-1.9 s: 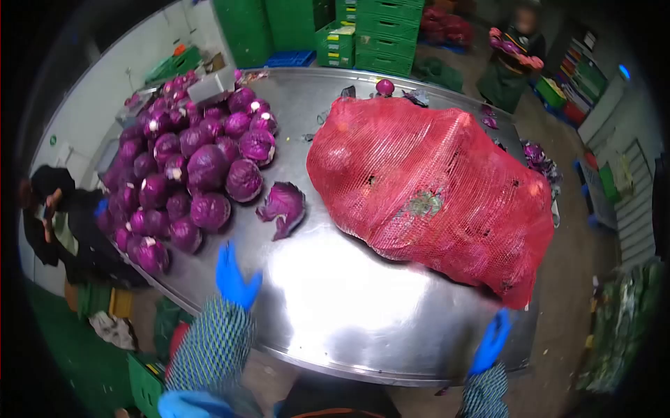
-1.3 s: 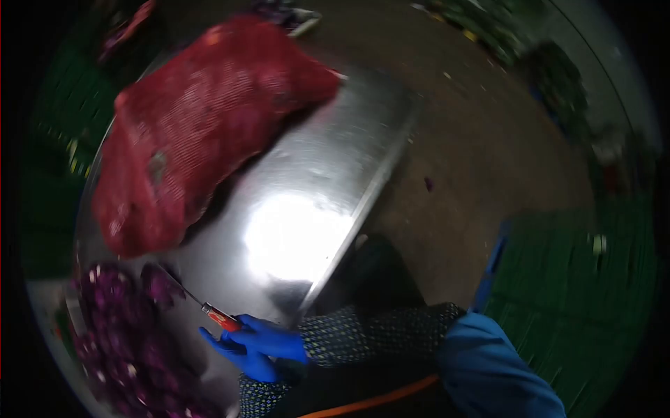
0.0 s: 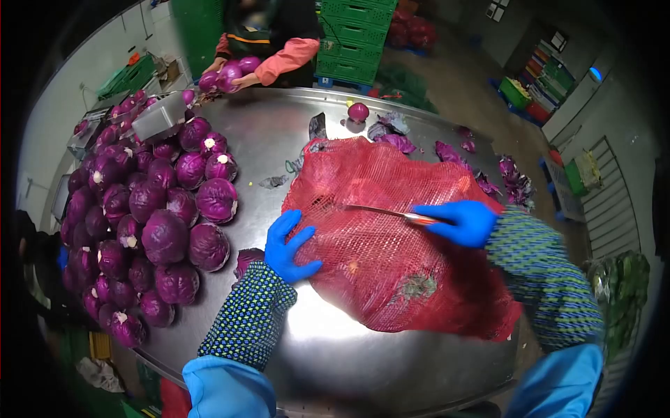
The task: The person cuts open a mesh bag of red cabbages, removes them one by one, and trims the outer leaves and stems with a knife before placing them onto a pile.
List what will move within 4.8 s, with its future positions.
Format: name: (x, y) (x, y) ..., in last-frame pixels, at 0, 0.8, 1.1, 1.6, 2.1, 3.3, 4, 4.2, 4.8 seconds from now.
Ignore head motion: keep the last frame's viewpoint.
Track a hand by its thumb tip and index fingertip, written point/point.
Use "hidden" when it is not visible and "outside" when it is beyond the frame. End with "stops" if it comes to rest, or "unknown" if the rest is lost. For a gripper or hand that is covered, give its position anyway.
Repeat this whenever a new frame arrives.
red mesh bag of cabbages: (393, 238) (430, 245) (430, 245) (447, 254) (453, 275) (406, 257) (413, 306) stops
curved knife with red handle: (403, 215) (547, 258) (543, 252) (526, 295) (545, 322) (395, 307) (365, 382) (420, 388) (370, 392)
red cabbage head: hidden hidden hidden hidden hidden hidden (282, 313) (289, 318) (331, 396)
left hand: (318, 262)/(312, 229) (272, 273)/(276, 256) (424, 266)/(430, 226) (475, 333)/(461, 329) (437, 382)/(431, 384) (331, 323)/(324, 316) (251, 295)/(245, 269) (298, 335)/(289, 287) (337, 407)/(320, 376)
right hand: (435, 230)/(423, 211) (558, 273)/(552, 258) (561, 278)/(556, 254) (545, 310)/(538, 294) (554, 331)/(552, 321) (404, 336)/(402, 305) (357, 412)/(361, 384) (396, 410)/(399, 399) (361, 407)/(364, 389)

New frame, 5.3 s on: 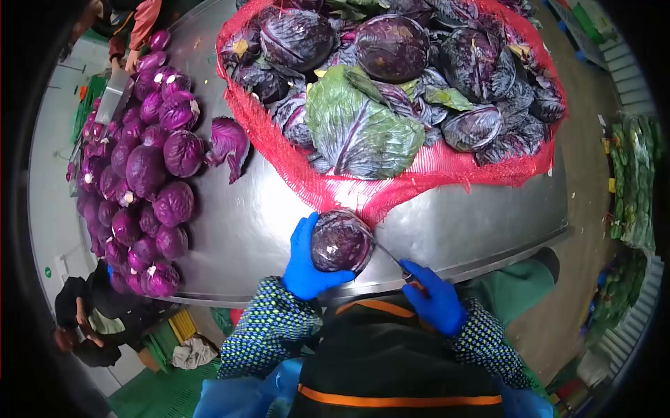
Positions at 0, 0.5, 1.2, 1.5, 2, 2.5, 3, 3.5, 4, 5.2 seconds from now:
curved knife with red handle: (399, 263) (365, 262) (438, 246) (398, 235) (413, 211) (467, 251) (428, 224) (385, 196) (421, 270) (450, 214)
red cabbage head: (341, 242) (333, 255) (366, 248) (368, 244) (375, 244) (331, 235) (352, 236) (357, 230) (334, 246) (359, 273)
purple outer cabbage leaf: hidden hidden hidden hidden (400, 217) (411, 256) (454, 215) stops
purple outer cabbage leaf: hidden hidden hidden hidden hidden hidden hidden hidden (388, 248) (420, 226)
left hand: (343, 272)/(306, 219) (342, 275)/(299, 232) (371, 275)/(346, 224) (384, 269)/(351, 222) (383, 266)/(348, 228) (332, 244)/(300, 213) (368, 264)/(326, 212) (367, 261)/(328, 209) (326, 270)/(295, 228) (344, 310)/(321, 231)
right hand: (407, 285)/(411, 249) (375, 270)/(378, 260) (417, 261)/(421, 239) (404, 254)/(406, 232) (415, 233)/(415, 216) (448, 253)/(454, 242) (384, 245)/(382, 218) (386, 217)/(384, 199) (411, 257)/(416, 253) (430, 228)/(432, 227)

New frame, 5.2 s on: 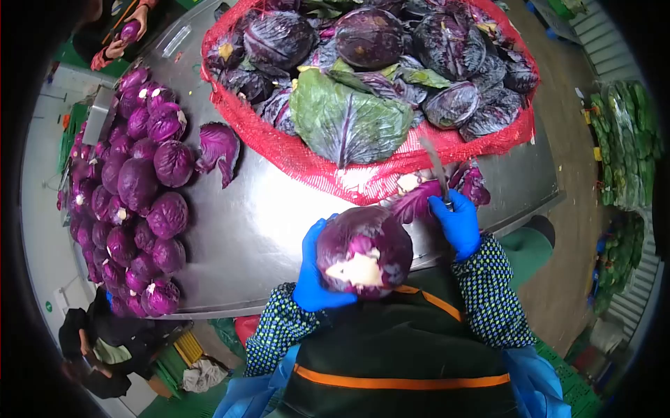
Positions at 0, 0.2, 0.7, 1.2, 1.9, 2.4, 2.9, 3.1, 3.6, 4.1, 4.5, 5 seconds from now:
curved knife with red handle: (444, 185) (451, 170) (407, 218) (388, 215) (377, 205) (383, 197) (377, 186) (395, 191) (426, 198) (460, 175) (420, 143) (442, 167)
red cabbage head: (364, 252) (372, 243) (374, 250) (358, 223) (360, 217) (363, 216) (367, 215) (368, 233) (358, 224) (334, 210) (328, 200) (358, 258)
purple outer cabbage leaf: (417, 202) (473, 196) stops
purple cabbage leaf: hidden hidden hidden hidden hidden hidden hidden hidden hidden (415, 197) (403, 186) (403, 186)
left hand: (355, 292)/(320, 216) (363, 294)/(338, 201) (356, 295)/(360, 198) (368, 249)/(332, 200) (372, 235)/(335, 193) (377, 237)/(336, 196) (380, 243)/(343, 199) (379, 260)/(348, 215) (380, 272)/(336, 226) (303, 235)/(293, 194) (267, 231)/(309, 184) (306, 207)/(324, 180)
right hand: (426, 202)/(428, 200) (425, 212)/(443, 169) (415, 239)/(410, 211) (385, 236)/(391, 230) (403, 228)/(384, 204) (395, 213)/(384, 189) (392, 202)/(385, 180) (396, 201)/(397, 177) (407, 206)/(402, 195) (435, 186)/(434, 184) (402, 199)/(420, 128) (435, 177)/(421, 146)

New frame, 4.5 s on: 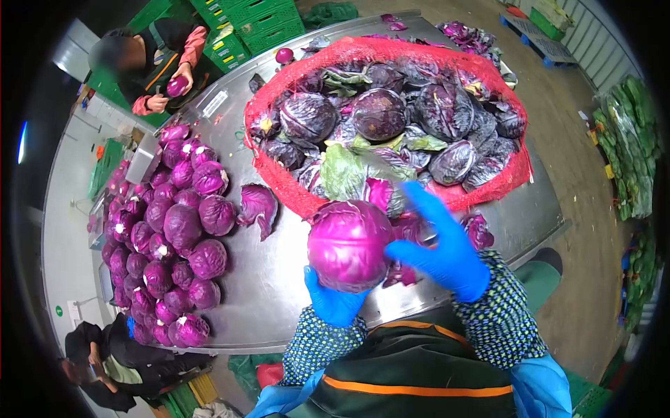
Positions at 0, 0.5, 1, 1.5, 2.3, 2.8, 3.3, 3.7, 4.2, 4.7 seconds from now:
curved knife with red handle: (410, 199) (434, 215) (440, 249) (404, 255) (425, 243) (457, 228) (422, 270) (431, 272) (438, 264) (404, 257)
red cabbage head: (351, 246) (374, 290) (377, 264) (389, 257) (381, 263) (367, 270) (356, 259) (369, 260) (391, 270) (393, 273)
left hand: (305, 266)/(336, 234) (334, 249)/(348, 233) (388, 289)/(359, 248) (408, 278)/(369, 239) (401, 303)/(361, 254) (324, 276)/(353, 258) (331, 281)/(328, 254) (346, 283)/(342, 251) (405, 300)/(363, 251) (407, 299)/(375, 254)
right hand: (399, 237)/(411, 188) (427, 222)/(419, 201) (437, 265)/(439, 249) (427, 278)/(409, 257) (419, 268)/(425, 238) (446, 235)/(445, 234) (400, 281)/(407, 267) (409, 279)/(415, 262) (418, 274)/(419, 250) (416, 269)/(413, 249)

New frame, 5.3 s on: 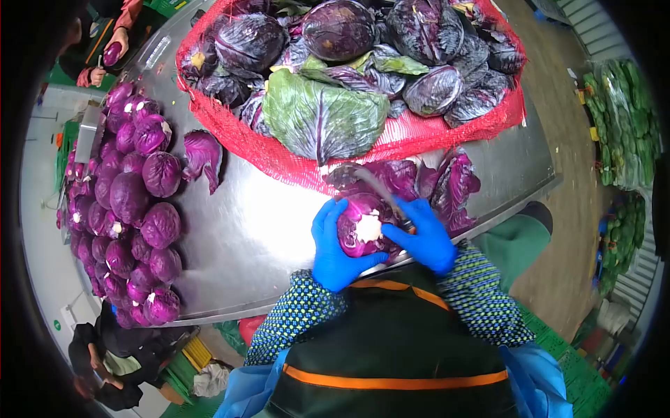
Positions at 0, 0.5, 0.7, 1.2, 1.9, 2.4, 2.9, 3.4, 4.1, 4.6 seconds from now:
curved knife with red handle: (395, 207) (390, 197) (380, 205) (377, 196) (455, 187) (369, 229) (386, 186) (389, 242) (376, 207) (415, 161)
red cabbage head: (365, 225) (356, 230) (355, 228) (354, 230) (327, 239) (351, 226) (348, 240) (304, 229) (316, 252) (327, 264)
left hand: (380, 258)/(339, 204) (368, 256)/(316, 212) (371, 259)/(318, 214) (370, 259)/(322, 212) (326, 278)/(305, 205) (366, 251)/(325, 205) (360, 275)/(322, 218) (340, 267)/(256, 215) (353, 286)/(280, 239) (324, 323)/(268, 222)
right hand: (395, 219)/(398, 196) (384, 225)/(385, 203) (376, 229)/(380, 207) (378, 226)/(383, 210) (444, 206)/(453, 173) (397, 251)/(378, 228) (383, 211)/(393, 189) (409, 255)/(397, 228) (378, 237)/(369, 207) (391, 191)/(397, 159)

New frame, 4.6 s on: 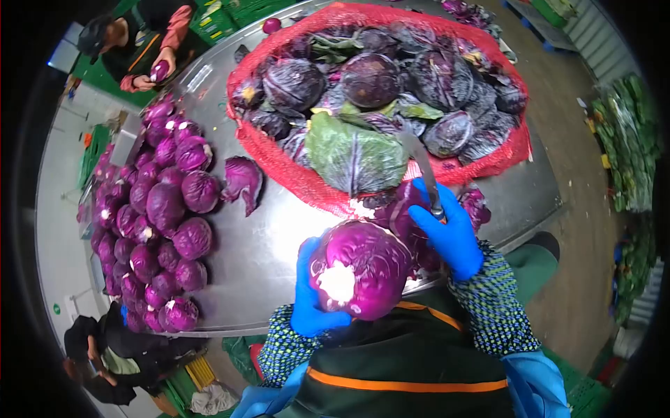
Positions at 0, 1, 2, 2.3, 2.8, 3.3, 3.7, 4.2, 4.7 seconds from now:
curved knife with red handle: (431, 191) (418, 241) (407, 206) (415, 212) (424, 226) (432, 203) (439, 234) (421, 224) (466, 217)
red cabbage head: (359, 270) (371, 262) (375, 252) (373, 261) (367, 247) (375, 268) (372, 246) (367, 260) (349, 245)
left hand: (352, 320)/(312, 234) (367, 311)/(338, 217) (396, 270)/(363, 230) (383, 294)/(357, 242) (386, 280)/(354, 242) (379, 311)/(332, 233) (388, 288)/(326, 228) (346, 294)/(334, 230) (312, 253)/(344, 231)
right hand: (412, 215)/(417, 190) (411, 268)/(407, 211) (411, 235)/(409, 209) (405, 228)/(411, 221) (403, 255)/(399, 221) (416, 226)/(411, 200) (411, 251)/(411, 226) (405, 244)/(397, 203) (437, 228)/(442, 227)

